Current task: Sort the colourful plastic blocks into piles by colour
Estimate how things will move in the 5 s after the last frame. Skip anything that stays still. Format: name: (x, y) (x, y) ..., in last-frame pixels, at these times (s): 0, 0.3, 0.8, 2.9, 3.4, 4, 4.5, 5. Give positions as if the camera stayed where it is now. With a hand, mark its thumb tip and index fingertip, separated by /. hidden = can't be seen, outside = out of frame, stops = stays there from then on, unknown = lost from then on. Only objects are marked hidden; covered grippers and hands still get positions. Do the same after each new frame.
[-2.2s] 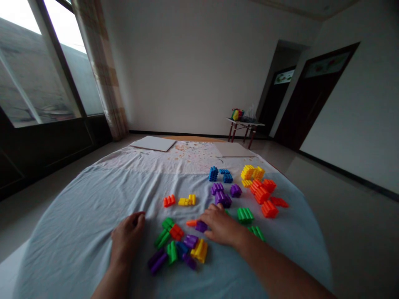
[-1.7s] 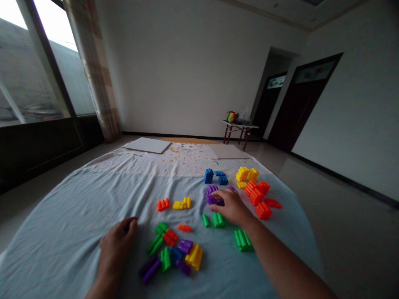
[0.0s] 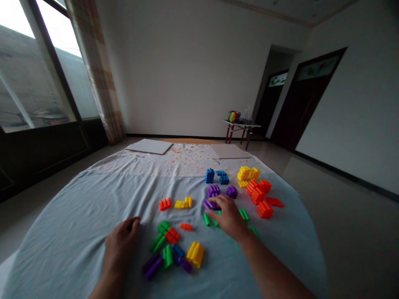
purple ridged block: (211, 204) (218, 197) stops
large yellow block: (195, 254) (195, 254) (195, 254) (256, 167) (256, 168) stops
yellow two-tube block: (188, 202) (188, 202) (188, 202) (188, 202) (188, 202) (188, 202) (185, 207) (181, 213)
right hand: (208, 211)/(207, 203) (216, 197)/(218, 194) (198, 249)/(196, 236) (262, 168)/(255, 162) unknown

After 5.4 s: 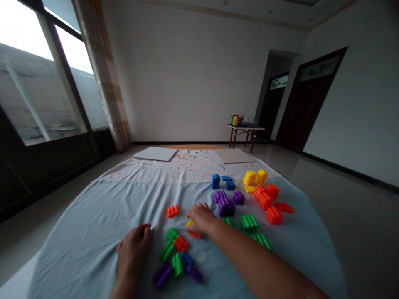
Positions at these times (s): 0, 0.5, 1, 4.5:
small flat yellow block: (192, 209) (192, 209) (197, 210) (247, 184)
right hand: (187, 231)/(187, 220) (198, 208)/(191, 203) (193, 218)/(196, 210) (250, 189)/(246, 188)

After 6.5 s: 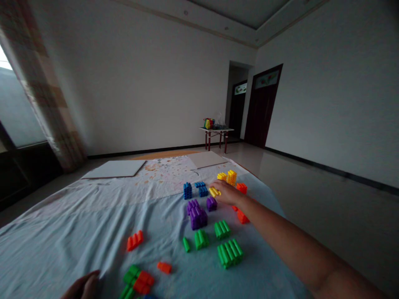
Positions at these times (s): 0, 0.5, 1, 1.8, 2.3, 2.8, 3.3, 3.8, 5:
yellow two-tube block: (214, 192) (221, 188) (220, 188) (223, 190) stops
green ridged block: (132, 275) (132, 275) (132, 275) (134, 277) (142, 262) (146, 265) (159, 250) (158, 250) (195, 247)
right hand: (217, 197)/(208, 188) (225, 191)/(219, 186) (224, 190)/(219, 186) (130, 290)/(134, 273) (145, 271)/(135, 249) (145, 274)/(140, 259) (159, 254)/(156, 244) (152, 259)/(155, 245) (198, 258)/(190, 238)

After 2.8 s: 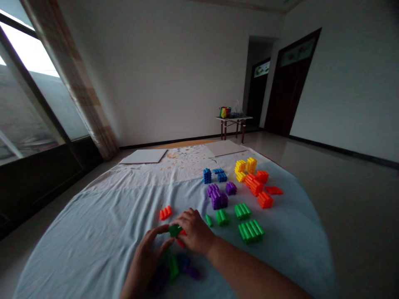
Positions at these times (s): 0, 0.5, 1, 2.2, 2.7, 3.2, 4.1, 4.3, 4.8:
green ridged block: (175, 230) (184, 221) (183, 220) (216, 220) (244, 203) (251, 223) (248, 226) stops
green two-tube block: (173, 267) (173, 267) (173, 267) (173, 267) (173, 267) (173, 267) (174, 267) (179, 259) (208, 246)
left hand: (170, 238)/(168, 228) (145, 231)/(147, 231) (144, 232)/(146, 232) (140, 233)/(142, 234) (142, 233)/(144, 233) (141, 233)/(143, 234) stops
right hand: (175, 236)/(170, 225) (185, 224)/(181, 216) (180, 227)/(181, 216) (220, 229)/(212, 212) (247, 209)/(241, 193) (256, 233)/(241, 216) (176, 286)/(166, 261) (181, 271)/(169, 252) (212, 256)/(202, 240)

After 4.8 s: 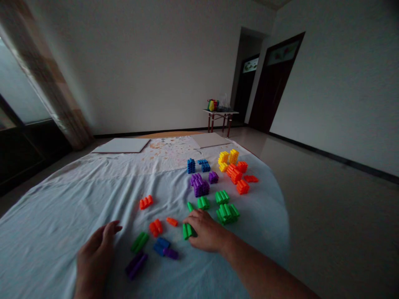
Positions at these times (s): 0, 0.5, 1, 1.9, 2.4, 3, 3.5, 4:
green two-tube block: (188, 231) (236, 203) (232, 208) stops
green single-tube block: (190, 207) (190, 207) (190, 207) (191, 197) (228, 195) (229, 207) hidden hidden
left hand: (114, 224)/(117, 225) (116, 224)/(119, 226) (116, 225)/(118, 225) (116, 225)/(119, 224) (117, 224)/(119, 225) (117, 224)/(119, 225) (113, 226)/(119, 225) (99, 229)/(107, 226)
right hand: (191, 240)/(182, 226) (240, 211)/(232, 194) (236, 212)/(228, 195) (193, 203)/(185, 193) (232, 202)/(221, 188) (234, 215)/(222, 200) (172, 245)/(162, 235) (144, 251)/(131, 246)

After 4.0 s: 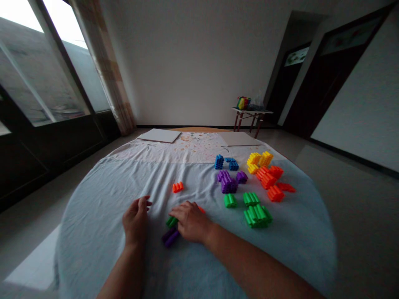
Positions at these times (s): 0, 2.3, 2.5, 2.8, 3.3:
long green block: (172, 222) (252, 191) (250, 193) stops
left hand: (145, 198)/(149, 197) (152, 194)/(153, 196) stops
right hand: (176, 225)/(167, 218) (257, 199)/(244, 185) (256, 200)/(245, 186) (235, 190)/(228, 182) (187, 236)/(184, 221)

